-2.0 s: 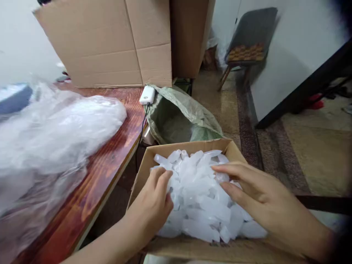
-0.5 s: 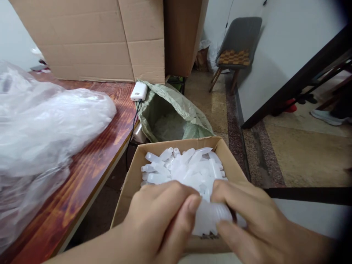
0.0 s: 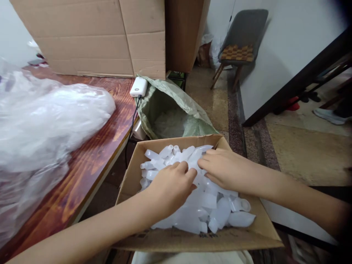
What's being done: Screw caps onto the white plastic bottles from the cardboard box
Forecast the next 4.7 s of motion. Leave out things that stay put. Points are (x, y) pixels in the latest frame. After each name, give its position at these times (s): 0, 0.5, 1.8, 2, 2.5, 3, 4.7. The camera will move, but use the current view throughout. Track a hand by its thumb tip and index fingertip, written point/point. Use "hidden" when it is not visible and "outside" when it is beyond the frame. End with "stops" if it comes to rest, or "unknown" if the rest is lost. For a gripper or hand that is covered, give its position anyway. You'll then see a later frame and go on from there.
white plastic bottle: hidden (180, 180) (188, 208) (197, 199) hidden hidden hidden
translucent plastic cap: hidden hidden (209, 216) (220, 200) hidden hidden hidden
white plastic bottle: hidden hidden hidden hidden hidden (189, 183) (164, 192)
translucent plastic cap: hidden hidden hidden hidden hidden (232, 182) (187, 199)
left hand: (192, 186)/(190, 181) (181, 179)/(189, 171) (181, 171)/(181, 207) (188, 169)/(188, 203) (202, 192)/(194, 184) (192, 188)/(199, 179) (151, 163)/(161, 185)
right hand: (208, 170)/(207, 174) (206, 171)/(199, 170) (222, 257)/(205, 185) (207, 204)/(212, 200) (238, 203)/(235, 202) (234, 186)/(221, 178) (179, 208)/(182, 197)

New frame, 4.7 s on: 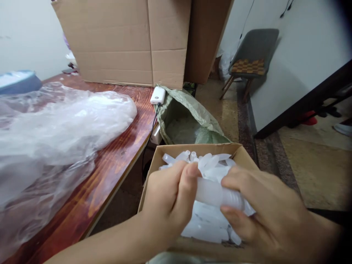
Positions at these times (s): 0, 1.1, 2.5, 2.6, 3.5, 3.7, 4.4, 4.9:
white plastic bottle: hidden hidden hidden hidden (209, 198) (206, 198) (204, 203) (200, 198)
translucent plastic cap: hidden hidden (248, 181) (243, 179) (228, 186) (223, 192) (223, 206) (226, 208)
left hand: (195, 164)/(199, 186) (172, 141)/(172, 142) (198, 201)/(198, 177) (203, 204)/(205, 178) (212, 200)/(218, 197) (209, 197)/(211, 189) (207, 187)/(196, 204) (201, 184)/(187, 200)
right hand: (229, 207)/(224, 199) (169, 229)/(162, 203) (229, 182)/(222, 175) (234, 174)/(225, 174) (227, 193)/(227, 184) (218, 200)/(222, 186) (226, 213)/(214, 206) unknown

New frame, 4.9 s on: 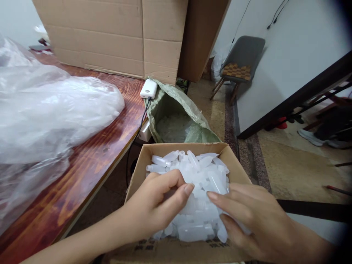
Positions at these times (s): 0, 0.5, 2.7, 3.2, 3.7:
white plastic bottle: (190, 202) (196, 220) hidden hidden hidden
white plastic bottle: hidden hidden hidden (192, 169) (199, 180)
left hand: (192, 186)/(176, 204) (196, 193)/(184, 215) (196, 182)/(180, 173) (200, 183)/(192, 169) (207, 190)/(198, 184)

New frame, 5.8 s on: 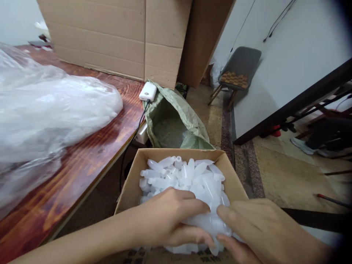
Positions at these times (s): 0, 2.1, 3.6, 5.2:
translucent plastic cap: hidden hidden (213, 192) (182, 192)
left hand: (219, 251)/(207, 222) (185, 178)/(164, 204) (163, 170)/(158, 168) (173, 168)/(146, 192)
right hand: (228, 232)/(217, 220) (204, 224)/(189, 191) (204, 177)/(202, 191) unknown

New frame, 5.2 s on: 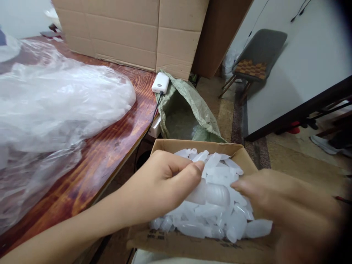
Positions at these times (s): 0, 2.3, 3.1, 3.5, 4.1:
white plastic bottle: hidden hidden (184, 161) (190, 171) (196, 183)
translucent plastic cap: hidden hidden (202, 180) (201, 191) (220, 192)
translucent plastic cap: hidden hidden (216, 190) (213, 201) hidden
left hand: (204, 168)/(176, 193) (184, 193)/(183, 180) (183, 152)/(189, 166) (192, 161)/(194, 170) (202, 178)/(201, 193)

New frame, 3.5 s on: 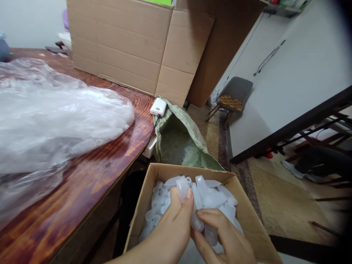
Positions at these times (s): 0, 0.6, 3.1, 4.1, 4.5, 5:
white plastic bottle: (186, 198) (194, 214) hidden hidden hidden hidden
translucent plastic cap: (198, 222) (218, 224) hidden hidden hidden hidden
white plastic bottle: hidden hidden (191, 225) (199, 171) hidden hidden
translucent plastic cap: (211, 235) hidden (206, 234) (220, 187) hidden hidden
left hand: (189, 187)/(190, 197) (201, 208)/(199, 225) (195, 197)/(189, 220) (175, 158)/(170, 162) outside/(184, 250) outside
right hand: (200, 228)/(195, 218) (218, 224)/(207, 218) (221, 263)/(199, 252) (198, 182)/(202, 177) (169, 210)/(166, 210) (157, 222)/(158, 220)

